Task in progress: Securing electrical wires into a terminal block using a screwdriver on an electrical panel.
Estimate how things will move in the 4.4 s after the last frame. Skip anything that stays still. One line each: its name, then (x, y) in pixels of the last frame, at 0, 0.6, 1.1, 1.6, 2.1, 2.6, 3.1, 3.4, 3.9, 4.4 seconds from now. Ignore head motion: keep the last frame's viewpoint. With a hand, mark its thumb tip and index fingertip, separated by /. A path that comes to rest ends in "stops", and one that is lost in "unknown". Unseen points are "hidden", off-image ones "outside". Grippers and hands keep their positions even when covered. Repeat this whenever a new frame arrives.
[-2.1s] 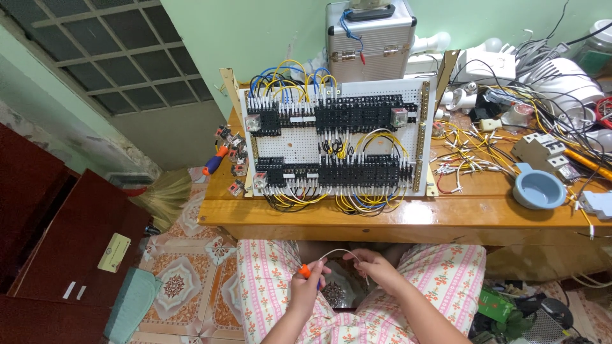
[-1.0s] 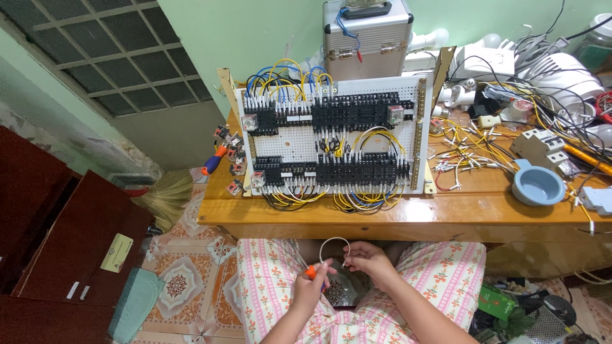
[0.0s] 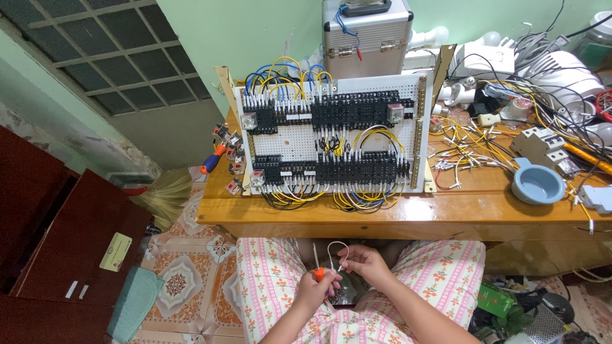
orange and blue screwdriver: (319, 273) (323, 276) (321, 278) (317, 276) (320, 277) (324, 281) stops
short white wire: (338, 242) (334, 243) (338, 242) (335, 239) (332, 237) (338, 239) (354, 249) (358, 251) stops
left hand: (333, 271)/(341, 281) (335, 274)/(342, 283) (335, 278)/(339, 283) (331, 274)/(335, 282) (332, 273)/(331, 291) (334, 276)/(338, 287) (341, 284)/(340, 296) (341, 286)/(346, 296) (341, 287)/(346, 297) (338, 282)/(344, 292)
right hand: (342, 263)/(340, 255) (341, 266)/(335, 254) (338, 271)/(341, 276) (338, 273)/(335, 271) (335, 269)/(339, 272) (335, 269)/(342, 272) (335, 272)/(336, 274) (344, 257)/(332, 258) (339, 266)/(332, 259) (338, 276)/(333, 264)

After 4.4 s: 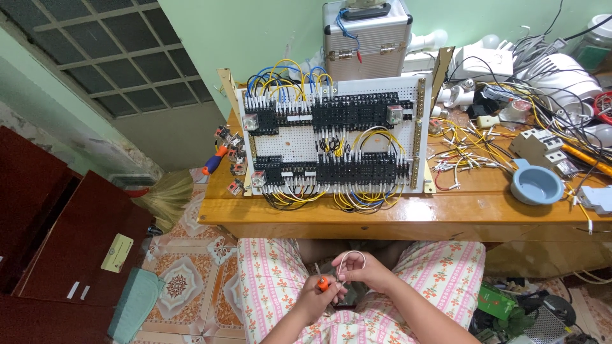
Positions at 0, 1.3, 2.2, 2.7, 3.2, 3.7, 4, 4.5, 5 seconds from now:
left hand: (339, 283)/(344, 293) (341, 279)/(338, 285) (341, 278)/(333, 287) (337, 277)/(332, 285) (340, 278)/(332, 287) (338, 276)/(329, 285) (338, 275)/(326, 286) (338, 275)/(334, 283) (339, 277)/(335, 283)

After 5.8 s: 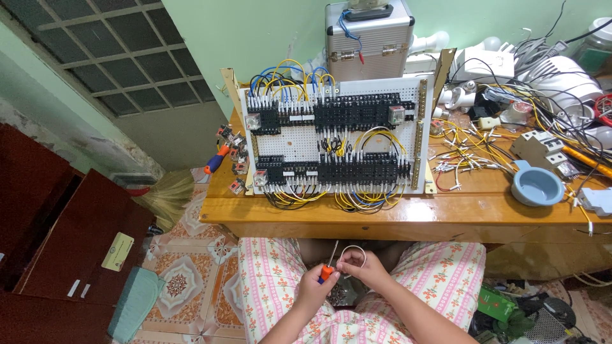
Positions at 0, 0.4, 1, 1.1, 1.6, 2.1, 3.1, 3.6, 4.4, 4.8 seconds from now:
short white wire: (357, 247) (358, 246) (358, 247) (358, 247) (356, 248) (343, 238) (356, 247) stops

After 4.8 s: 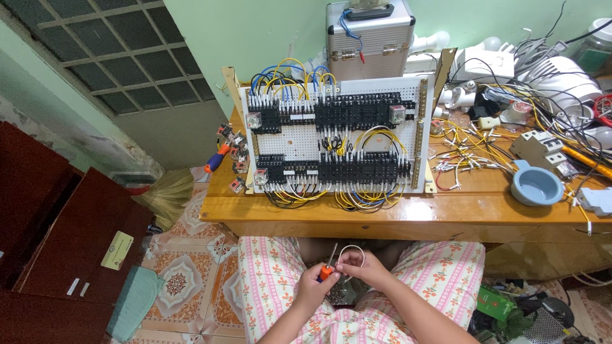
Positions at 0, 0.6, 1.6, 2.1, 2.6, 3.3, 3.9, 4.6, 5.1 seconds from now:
orange and blue screwdriver: (326, 272) (326, 273) (326, 272) (328, 273) (316, 271) (285, 218) (276, 136) (309, 104) (316, 102)
short white wire: (356, 246) (356, 246) (356, 246) (356, 246) (392, 223) (361, 55) (360, 30) (357, 53) (354, 59)
left hand: (338, 274)/(333, 280) (338, 274)/(334, 280) (338, 274)/(334, 278) (338, 274)/(335, 279) (323, 279)/(317, 264) (284, 229)/(279, 215) (262, 146)/(243, 135) (308, 117)/(300, 102) (318, 118)/(317, 103)
right hand: (337, 268)/(338, 265) (337, 267)/(340, 266) (339, 265)/(337, 264) (339, 266)/(337, 266) (366, 240)/(363, 240) (328, 82)/(333, 68) (331, 52)/(335, 45) (333, 81)/(333, 70) (328, 88)/(330, 82)

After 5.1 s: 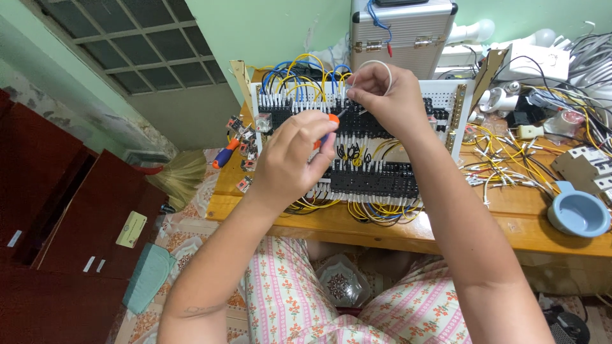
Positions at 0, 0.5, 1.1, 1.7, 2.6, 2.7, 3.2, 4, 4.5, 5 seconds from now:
orange and blue screwdriver: (332, 121) hidden hidden (341, 145) (344, 128) (344, 129) (345, 135) (345, 135) (346, 132) (333, 132)
left hand: (333, 138)/(332, 125) (354, 145)/(364, 141) (363, 140)/(373, 103) (351, 148)/(352, 114) (355, 146)/(370, 106) (356, 148)/(368, 99) (351, 148)/(344, 117) (345, 149)/(352, 114) (352, 145)/(350, 105) (333, 142)/(326, 132)

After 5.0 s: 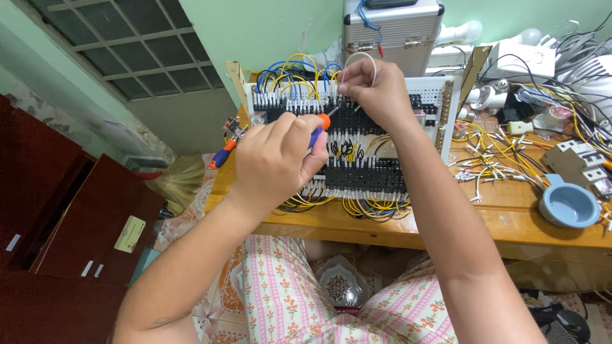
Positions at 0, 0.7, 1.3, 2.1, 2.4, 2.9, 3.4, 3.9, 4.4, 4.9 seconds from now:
orange and blue screwdriver: (323, 122) (324, 121) (327, 119) (323, 120) (330, 113) (336, 118) (330, 116) (337, 120) (336, 109) hidden
short white wire: (364, 54) (362, 58) (357, 59) (358, 58) (357, 59) (358, 60) (361, 65) (375, 65) (350, 43) (339, 55)
left hand: (323, 132)/(317, 123) (324, 129)/(320, 119) (323, 126)/(323, 119) (326, 132)/(362, 93) (334, 129)/(363, 100) (334, 124)/(369, 108) (329, 138)/(355, 110) (334, 131)/(343, 106) (332, 118)/(333, 106) (343, 130)/(359, 106)
right hand: (341, 88)/(342, 83) (338, 90)/(339, 84) (335, 93)/(337, 85) (339, 93)/(336, 82) (339, 98)/(336, 84) (339, 97)/(337, 84) (365, 79)/(368, 91) (405, 99)/(399, 93) (361, 76)/(360, 73) (354, 82)/(351, 80)

